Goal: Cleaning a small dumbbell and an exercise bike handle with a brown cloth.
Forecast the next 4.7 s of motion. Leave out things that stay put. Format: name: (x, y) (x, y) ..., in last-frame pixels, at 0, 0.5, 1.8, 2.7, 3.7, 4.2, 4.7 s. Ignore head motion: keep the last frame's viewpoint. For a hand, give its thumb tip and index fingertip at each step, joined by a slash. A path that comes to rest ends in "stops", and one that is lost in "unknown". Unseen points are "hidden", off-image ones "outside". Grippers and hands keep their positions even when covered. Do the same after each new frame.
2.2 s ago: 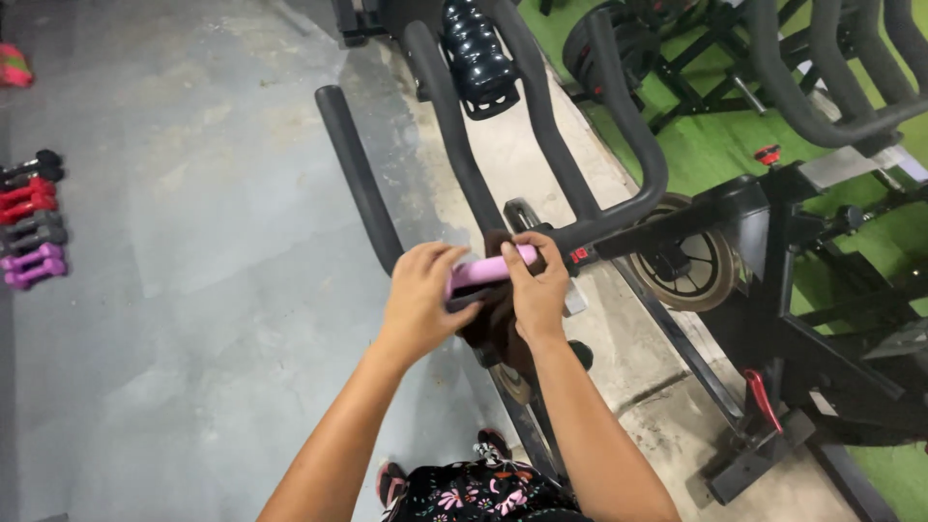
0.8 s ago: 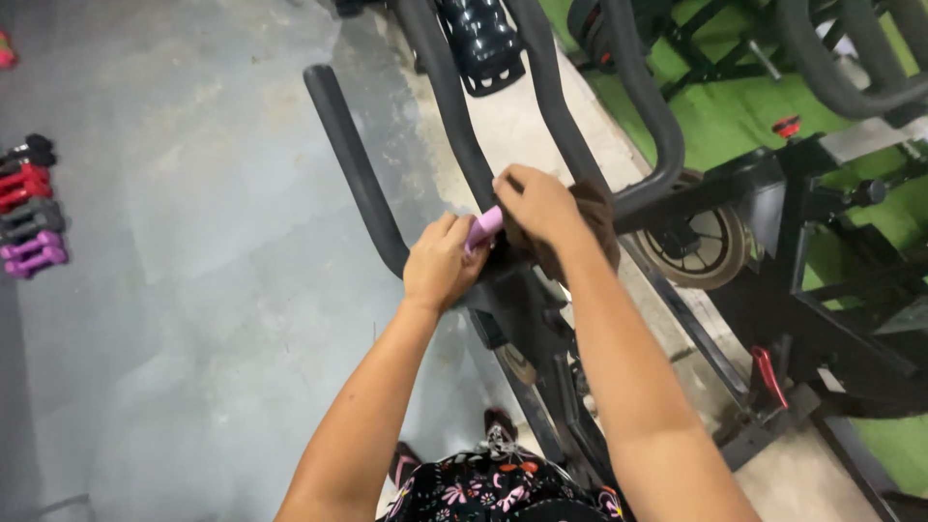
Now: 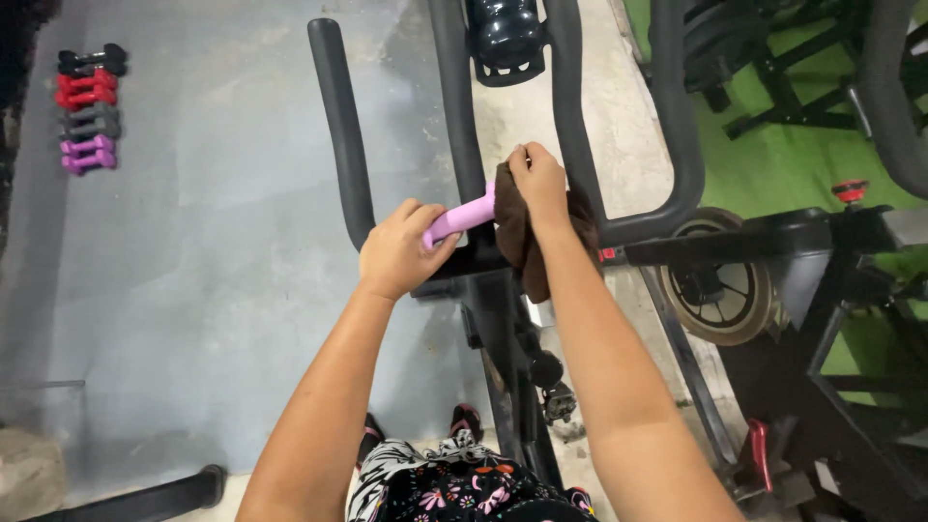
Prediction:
small light pink dumbbell: (464, 218) (458, 218) (427, 231) (444, 219) (449, 223) (456, 233) (361, 298)
left hand: (456, 232)/(445, 215) (454, 233)/(442, 215) (435, 251)/(421, 190) (438, 243)/(424, 195) (445, 241)/(429, 188) (453, 231)/(434, 196) (352, 298)/(317, 240)
right hand: (515, 148)/(517, 158) (481, 189)/(488, 171) (437, 244)/(440, 217) (507, 190)/(524, 165) (456, 239)/(442, 204) (461, 248)/(453, 213) (370, 320)/(354, 289)

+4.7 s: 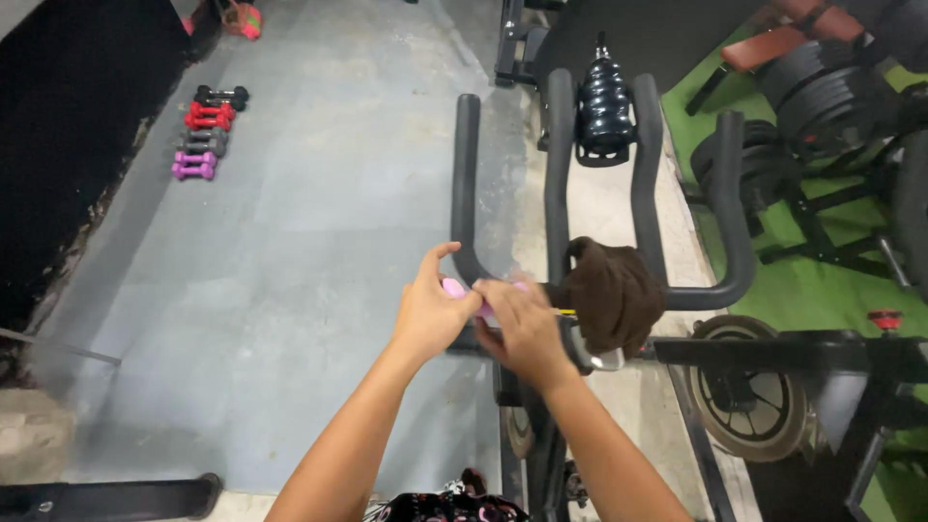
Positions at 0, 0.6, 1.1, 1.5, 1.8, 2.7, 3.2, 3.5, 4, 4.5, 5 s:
small light pink dumbbell: (480, 296) (303, 350) (253, 403) (242, 399) (253, 340) (290, 231) (231, 184) (217, 176) (214, 121) (229, 114) (214, 86)
left hand: (477, 292)/(453, 245) (296, 328)/(313, 326) (253, 390)/(260, 387) (241, 386)/(244, 382) (251, 328)/(254, 326) (289, 224)/(291, 224) (228, 175)/(236, 176) (215, 169)/(221, 170) (213, 116)/(216, 125) (227, 106)/(229, 117) (215, 81)/(217, 93)
right hand: (479, 318)/(479, 286) (296, 347)/(297, 343) (244, 400)/(244, 399) (234, 396)/(236, 389) (247, 336)/(249, 331) (283, 227)/(289, 222) (230, 185)/(236, 179) (209, 175)/(217, 171) (204, 117)/(207, 116) (220, 109)/(223, 111) (204, 80)/(208, 82)

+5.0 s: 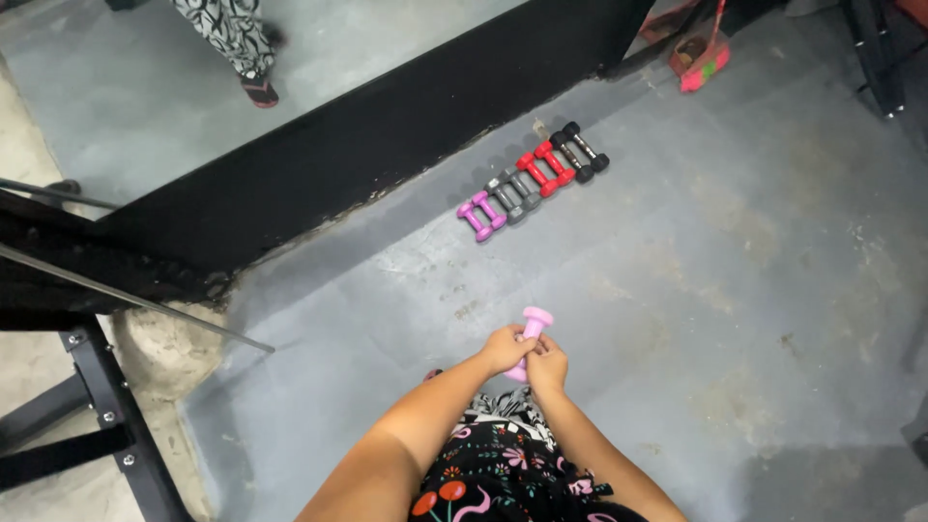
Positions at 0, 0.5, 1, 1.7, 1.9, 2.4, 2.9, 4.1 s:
small light pink dumbbell: (528, 342) (597, 299) (609, 301) (548, 261) (532, 257) (513, 237) (513, 218) (470, 228)
left hand: (535, 341)/(528, 332) (606, 295)/(591, 291) (617, 293)/(603, 293) (552, 256)/(543, 258) (535, 251)/(529, 254) (513, 229)/(506, 235) (512, 215)/(509, 226) (475, 230)/(474, 240)
right hand: (521, 340)/(529, 330) (595, 299)/(596, 290) (608, 300)/(606, 290) (542, 259)/(546, 252) (530, 258)/(530, 252) (515, 235)/(513, 234) (520, 225)/(514, 228) (470, 226)/(469, 224)

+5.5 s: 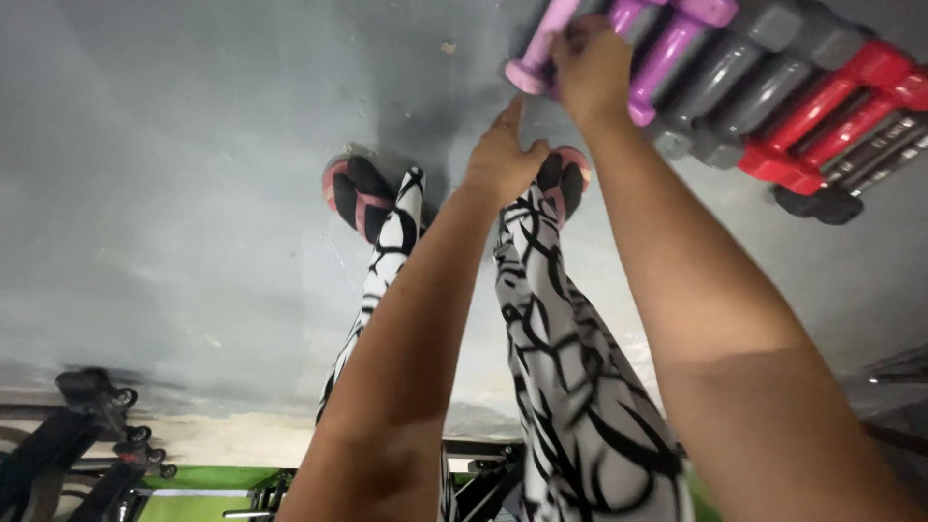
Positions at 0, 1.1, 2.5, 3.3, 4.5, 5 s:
small light pink dumbbell: (548, 35) outside hidden hidden hidden hidden
left hand: (545, 142)/(515, 93) outside outside outside outside outside
right hand: (553, 34)/(566, 35) outside outside outside outside outside

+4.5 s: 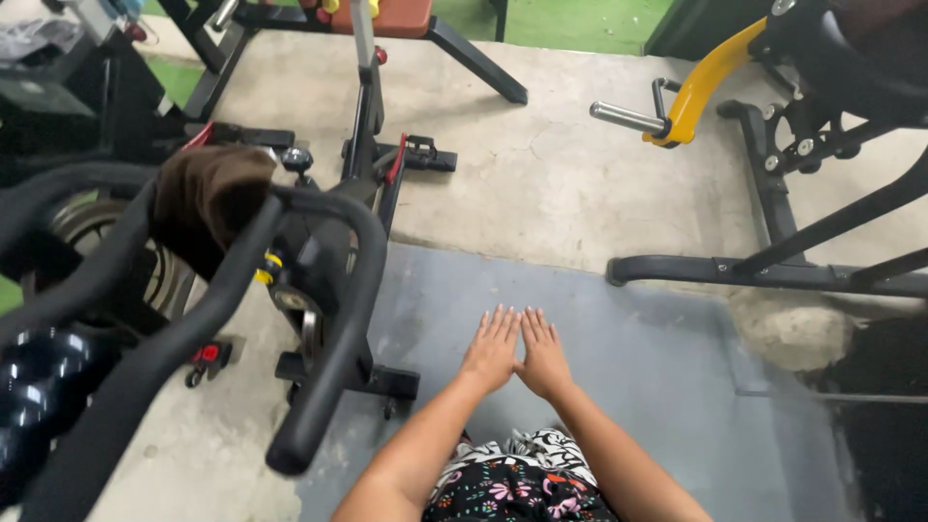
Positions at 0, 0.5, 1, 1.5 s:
left hand: (519, 362)/(515, 314) (501, 306)/(489, 263) (554, 235)/(542, 197) (584, 170)/(579, 142)
right hand: (511, 362)/(524, 312) (494, 308)/(496, 261) (548, 237)/(546, 199) (576, 168)/(580, 129)

